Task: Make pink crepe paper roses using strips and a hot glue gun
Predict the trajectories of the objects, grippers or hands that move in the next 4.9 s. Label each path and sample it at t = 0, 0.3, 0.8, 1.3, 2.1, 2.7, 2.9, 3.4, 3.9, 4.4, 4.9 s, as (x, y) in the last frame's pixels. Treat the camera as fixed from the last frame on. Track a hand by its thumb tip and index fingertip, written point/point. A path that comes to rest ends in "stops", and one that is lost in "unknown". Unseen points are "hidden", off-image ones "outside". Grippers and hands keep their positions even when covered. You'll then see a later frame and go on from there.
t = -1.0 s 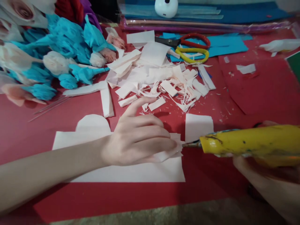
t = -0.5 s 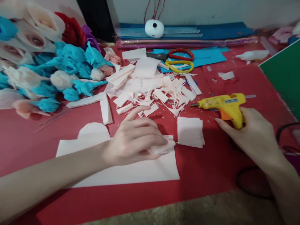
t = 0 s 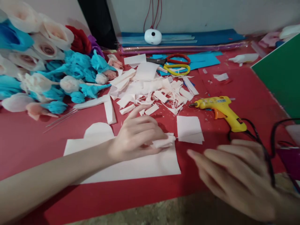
pink crepe paper rosebud: (163, 142) (163, 142) (163, 143) (163, 142) (164, 142) (163, 141) (163, 140) (163, 144) (162, 145) (167, 132) (169, 132)
left hand: (166, 142)/(166, 138) (168, 143)/(167, 139) (167, 143)/(165, 139) (166, 144)/(165, 139) (166, 143)/(167, 140) (166, 141)/(168, 140) (166, 141)/(169, 139) (170, 151)/(174, 144) (166, 152)/(172, 146) (169, 145)/(171, 113) (175, 151)/(172, 133)
right hand: (205, 159)/(194, 153) (183, 157)/(172, 150) (181, 159)/(169, 149) (183, 156)/(173, 147) (182, 153)/(172, 147) (181, 153)/(174, 149) (183, 152)/(178, 148) (178, 150)/(170, 141) (175, 151)/(169, 155) (175, 141)/(172, 147) (178, 147)/(170, 143)

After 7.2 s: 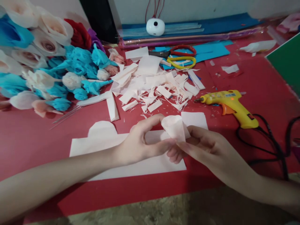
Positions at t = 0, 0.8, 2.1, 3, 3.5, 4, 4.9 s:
pink crepe paper rosebud: (175, 128) (174, 131) (181, 126) (213, 77) (212, 84) (210, 93) (166, 113)
right hand: (176, 142)/(174, 144) (179, 146)/(177, 145) (178, 143)/(183, 137) (219, 95)/(213, 111) (218, 95)/(216, 116) (217, 105)/(220, 132) (187, 147)/(196, 169)

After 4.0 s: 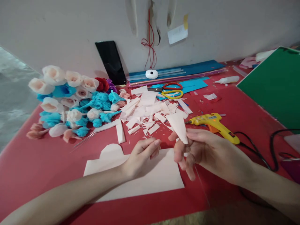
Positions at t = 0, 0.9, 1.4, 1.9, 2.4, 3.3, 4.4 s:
pink crepe paper rosebud: (178, 126) (157, 138) (150, 131) (160, 146) (159, 148) (160, 149) (161, 162)
left hand: (158, 141)/(153, 155) (157, 140)/(153, 125) (150, 133)/(146, 123) (168, 153)/(165, 137) (166, 153)/(164, 140) (169, 159)/(166, 146) (163, 163)/(164, 161)
right hand: (185, 132)/(181, 148) (171, 159)/(178, 175) (178, 137)/(175, 141) (170, 158)/(168, 153) (169, 159)/(166, 153) (173, 161)/(167, 149) (175, 157)/(169, 159)

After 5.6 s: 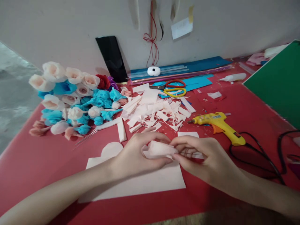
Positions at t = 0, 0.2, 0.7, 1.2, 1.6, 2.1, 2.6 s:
pink crepe paper rosebud: (160, 150) (161, 147) (161, 148) (163, 154) (164, 153) (166, 154) (163, 144)
left hand: (170, 158)/(170, 144) (170, 153)/(169, 148) (167, 150)/(170, 149) (175, 160)/(176, 162) (171, 158)/(176, 164) (172, 162)/(176, 162) (170, 145)/(173, 150)
right hand: (176, 156)/(170, 150) (175, 152)/(170, 147) (174, 152)/(169, 150) (176, 157)/(173, 158) (175, 157)/(177, 162) (176, 157)/(172, 154) (227, 127)/(227, 125)

